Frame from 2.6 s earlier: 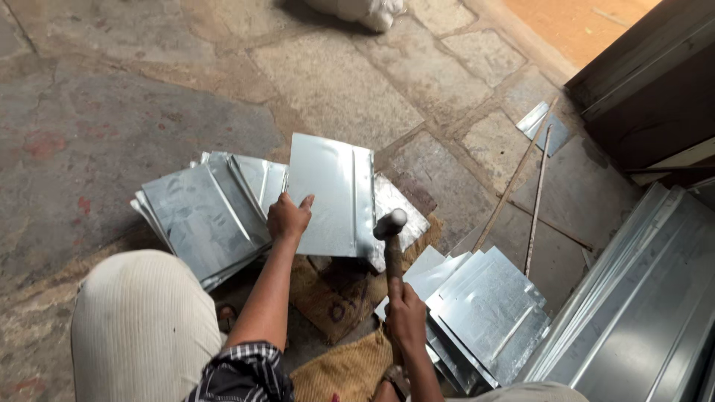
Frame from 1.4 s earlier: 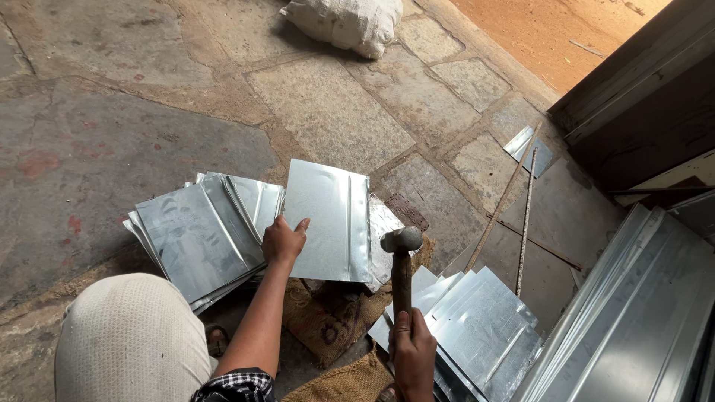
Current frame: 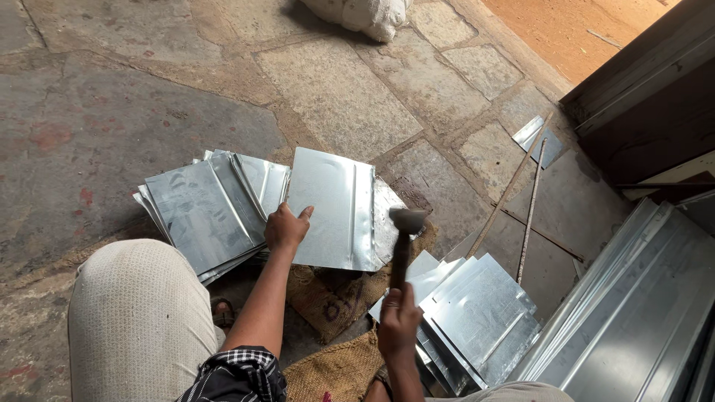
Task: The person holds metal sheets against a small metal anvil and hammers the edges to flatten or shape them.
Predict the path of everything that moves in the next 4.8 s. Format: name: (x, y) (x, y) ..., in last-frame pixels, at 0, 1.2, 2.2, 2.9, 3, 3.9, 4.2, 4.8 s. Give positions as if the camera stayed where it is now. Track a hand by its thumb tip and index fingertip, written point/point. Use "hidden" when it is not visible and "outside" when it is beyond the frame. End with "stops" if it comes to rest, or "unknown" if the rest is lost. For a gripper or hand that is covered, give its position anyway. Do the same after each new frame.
hammer with wooden handle: (401, 252) (389, 259) (414, 252) (391, 244) (411, 233) (511, 223) (383, 261) (415, 249)
right hand: (396, 281)/(385, 288) (392, 294)/(383, 303) (403, 291)/(399, 290) (390, 283)/(394, 284) (403, 273)/(398, 276) (458, 269)/(468, 264) (384, 290)/(388, 289) (395, 286)/(396, 280)

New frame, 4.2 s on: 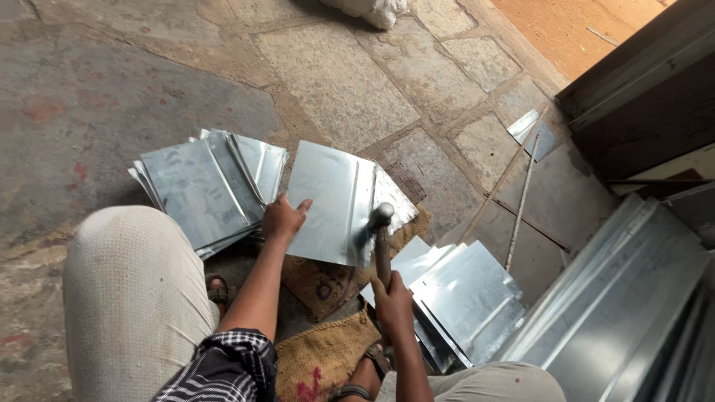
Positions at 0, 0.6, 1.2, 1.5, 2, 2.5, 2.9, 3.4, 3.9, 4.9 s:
hammer with wooden handle: (382, 245) (414, 233) (394, 236) (411, 229) (505, 197) (499, 188) (380, 234) (386, 236) (404, 231) (379, 243)
right hand: (382, 272)/(386, 272) (393, 267)/(394, 262) (384, 268)/(382, 270) (411, 265)/(399, 268) (456, 235)/(453, 231) (471, 238)/(469, 230) (382, 264)/(378, 266) (386, 267)/(383, 270) (390, 264)/(387, 264) (382, 278)/(382, 276)

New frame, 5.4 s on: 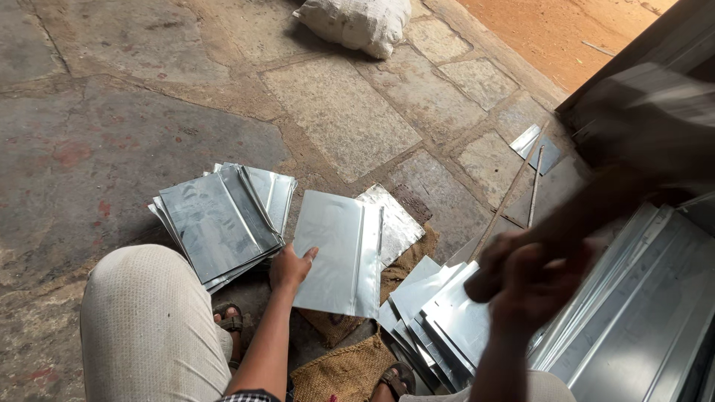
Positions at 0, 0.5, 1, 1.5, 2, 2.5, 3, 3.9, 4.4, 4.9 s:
hammer with wooden handle: (592, 201) (399, 223) (587, 141) (439, 200) (393, 235) (432, 217) (539, 194) (455, 221) (578, 196) (418, 228)
right hand: (525, 240)/(555, 229) (406, 251)/(408, 243) (517, 190)/(530, 177) (441, 237)/(432, 240) (396, 263)/(399, 257) (418, 251)/(414, 247) (488, 240)/(489, 227) (435, 252)/(428, 243) (525, 244)/(514, 232) (420, 265)/(407, 270)

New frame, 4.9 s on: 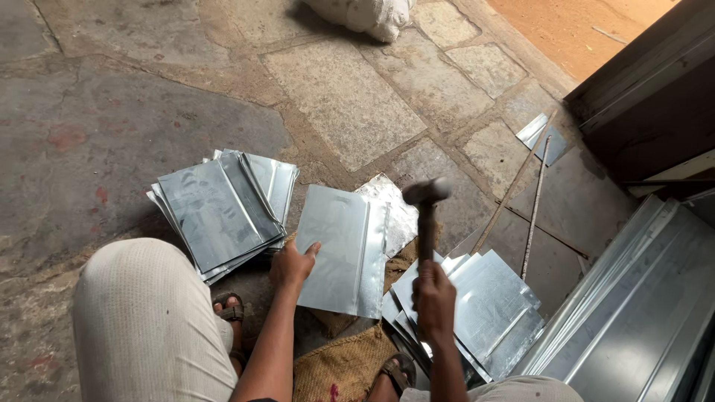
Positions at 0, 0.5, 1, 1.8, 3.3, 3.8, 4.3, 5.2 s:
hammer with wooden handle: (426, 228) (416, 248) (576, 211) (426, 242) (407, 255) (450, 222) (428, 224) (410, 238)
right hand: (427, 266)/(413, 270) (409, 273)/(401, 279) (499, 256)/(499, 244) (414, 278)/(409, 284) (404, 291)/(399, 298) (435, 262)/(427, 258) (420, 266)/(414, 268) (411, 274)/(404, 281)

